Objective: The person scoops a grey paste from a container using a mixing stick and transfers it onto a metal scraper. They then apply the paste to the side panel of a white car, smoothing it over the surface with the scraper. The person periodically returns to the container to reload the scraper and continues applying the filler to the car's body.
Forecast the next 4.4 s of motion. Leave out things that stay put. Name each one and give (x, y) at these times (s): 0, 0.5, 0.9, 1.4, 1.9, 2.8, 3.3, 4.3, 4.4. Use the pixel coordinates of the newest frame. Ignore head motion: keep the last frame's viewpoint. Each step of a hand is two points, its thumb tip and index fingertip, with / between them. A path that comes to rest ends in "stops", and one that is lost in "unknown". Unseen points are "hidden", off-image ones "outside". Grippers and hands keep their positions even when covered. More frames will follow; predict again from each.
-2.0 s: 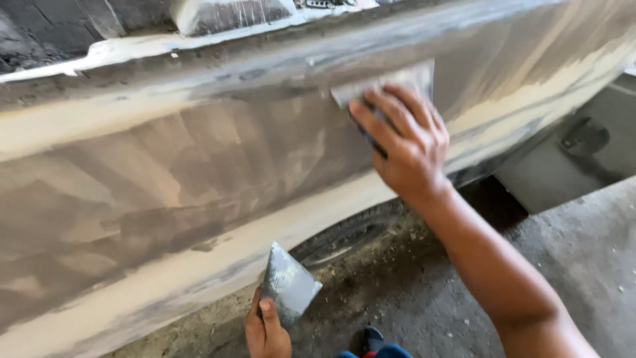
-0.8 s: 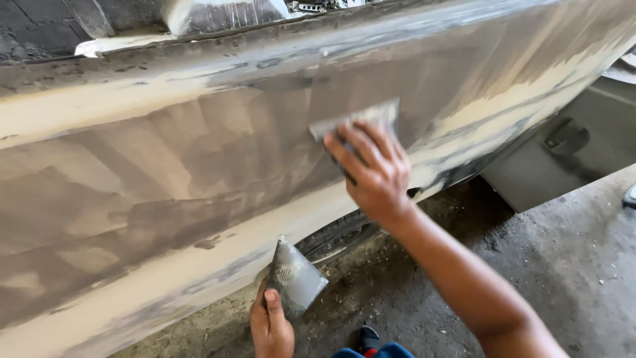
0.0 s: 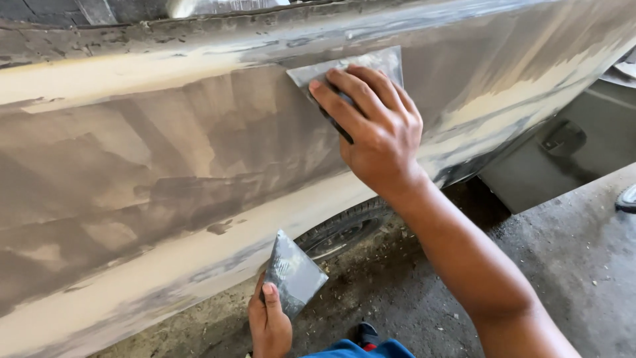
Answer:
metal scraper with a patch of grey paste: (293, 274) (288, 273) (288, 272) (299, 266) (319, 262) (330, 264) (328, 268) (355, 261) (350, 262)
plain metal scraper with dark grip: (348, 85) (336, 201) (406, 105) (360, 154) (393, 137) (398, 151) (403, 139) (428, 162) (439, 139)
left hand: (264, 280)/(272, 266) (259, 283)/(266, 265) (257, 279)/(270, 265) (270, 275)/(275, 261) (290, 269)/(297, 252) (305, 272)/(311, 262) (301, 276)/(308, 259) (329, 272)/(329, 263) (325, 274)/(324, 270)
right hand: (335, 97)/(315, 86) (338, 219)/(319, 207) (419, 119)/(397, 101) (365, 167)/(340, 155) (381, 155)/(373, 140) (392, 163)/(376, 151) (394, 156)/(386, 143) (426, 173)/(411, 163) (441, 152)/(429, 144)

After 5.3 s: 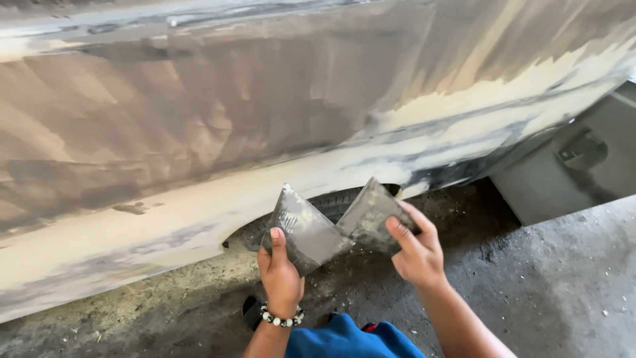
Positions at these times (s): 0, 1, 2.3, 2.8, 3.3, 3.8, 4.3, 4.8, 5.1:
metal scraper with a patch of grey paste: (304, 233) (321, 222) hidden (307, 254) (291, 258) (283, 257) (286, 257) (291, 255) (289, 253)
plain metal scraper with dark grip: (375, 218) (374, 295) (366, 251) (378, 138) (372, 127) (370, 151) (358, 162) (352, 190) (341, 235)
left hand: (273, 233)/(287, 232) (288, 219)/(299, 215) (350, 261)/(349, 235) (293, 263)/(298, 251) (276, 266)/(280, 252) (266, 263)/(270, 253) (268, 263)/(274, 253) (259, 260)/(275, 261) (268, 256)/(273, 247)
right hand: (393, 222)/(386, 207) (381, 294)/(373, 275) (373, 244)/(369, 225) (391, 151)/(380, 132) (358, 138)/(348, 125) (362, 161)/(350, 152) (355, 175)/(341, 164) (356, 198)/(351, 180) (352, 236)/(343, 223)

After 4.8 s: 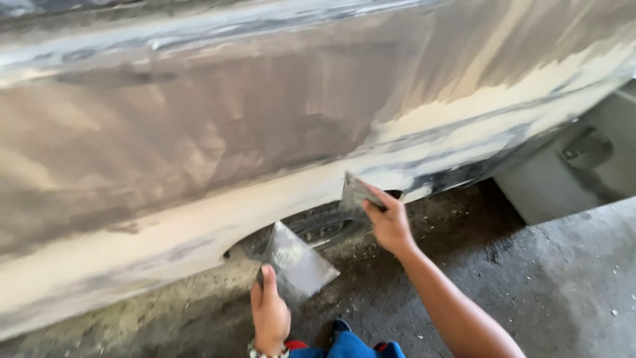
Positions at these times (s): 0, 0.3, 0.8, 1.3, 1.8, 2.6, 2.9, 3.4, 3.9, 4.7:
metal scraper with a patch of grey paste: (297, 265) (295, 263) (279, 254) (323, 246) (349, 233) (407, 250) (406, 238) (402, 222) (390, 213) (401, 212)
plain metal scraper with dark grip: (360, 197) (349, 244) (340, 316) (368, 294) (365, 290) (402, 308) (405, 296) (406, 276) (396, 266) (399, 268)
left hand: (264, 270)/(280, 271) (273, 266)/(278, 257) (254, 267)/(257, 252) (286, 271)/(303, 251) (271, 274)/(242, 239) (285, 92)/(216, 56) (302, 119)/(268, 78) (169, 130)/(77, 131) (102, 128)/outside (341, 98)/(299, 47)
right hand: (364, 205)/(358, 186) (360, 245)/(350, 232) (344, 301)/(335, 285) (380, 268)/(365, 260) (372, 254)/(373, 244) (421, 276)/(417, 271) (421, 264)/(418, 258) (419, 244)/(416, 240) (411, 236)/(412, 231) (417, 238)/(413, 232)

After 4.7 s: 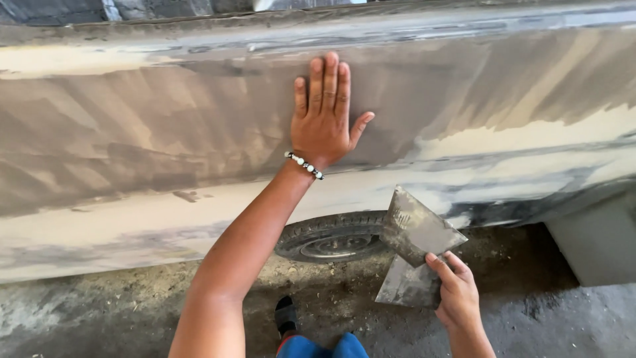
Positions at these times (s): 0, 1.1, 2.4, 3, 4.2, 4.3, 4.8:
metal scraper with a patch of grey paste: (419, 228) (405, 221) (298, 259) (301, 263) (226, 279) (211, 296) (193, 310)
plain metal scraper with dark grip: (408, 283) (397, 282) (407, 129) (382, 172) (281, 146) (282, 104) (233, 168)
left hand: (373, 107)/(340, 55) (374, 231)/(377, 224) (263, 237)/(282, 233) (266, 241)/(282, 236) (186, 279)/(209, 267) (169, 290)/(194, 276) (157, 301)/(177, 297)
right hand: (432, 256)/(428, 251) (417, 250)/(412, 242) (403, 138)/(392, 130) (382, 182)/(368, 168) (291, 155)/(277, 147) (296, 119)/(278, 110) (243, 176)/(227, 168)

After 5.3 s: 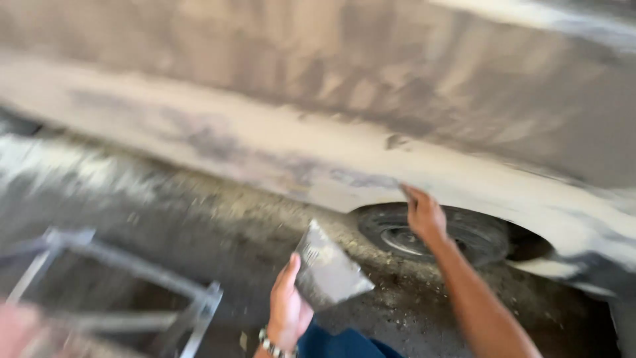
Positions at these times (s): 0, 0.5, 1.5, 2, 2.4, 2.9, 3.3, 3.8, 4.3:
metal scraper with a patch of grey paste: (329, 268) (260, 308) outside outside outside outside outside outside outside
plain metal scraper with dark grip: (408, 196) (355, 259) outside outside outside outside (279, 355) outside outside
left hand: (291, 255)/(312, 248) (219, 324)/(236, 303) outside outside outside outside outside outside outside
right hand: (410, 198)/(402, 184) (354, 252)/(359, 245) outside outside outside outside (261, 341)/(273, 322) outside outside

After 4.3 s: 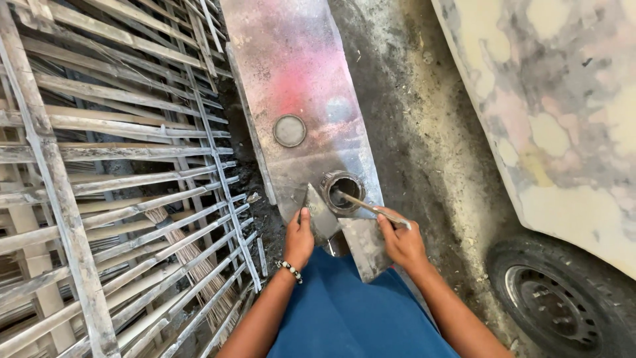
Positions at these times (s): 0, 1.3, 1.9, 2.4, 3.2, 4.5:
metal scraper with a patch of grey paste: (320, 215) (305, 207) (333, 202) (333, 196) (316, 196) (432, 298)
plain metal scraper with dark grip: (366, 246) (423, 249) (434, 285) (440, 307) (446, 280) (448, 311)
wooden mixing stick: (374, 209) (419, 214) (426, 230) (419, 255) (434, 227) (373, 218)
left hand: (305, 209)/(308, 208) (288, 198)/(287, 191) (301, 185)/(319, 185) (308, 180)/(325, 184) (290, 179)/(304, 182) (432, 259)/(438, 267)
right hand: (380, 217)/(378, 208) (445, 224)/(435, 228) (456, 245)/(443, 235) (447, 298)/(428, 263) (456, 246)/(448, 226) (467, 316)/(459, 303)

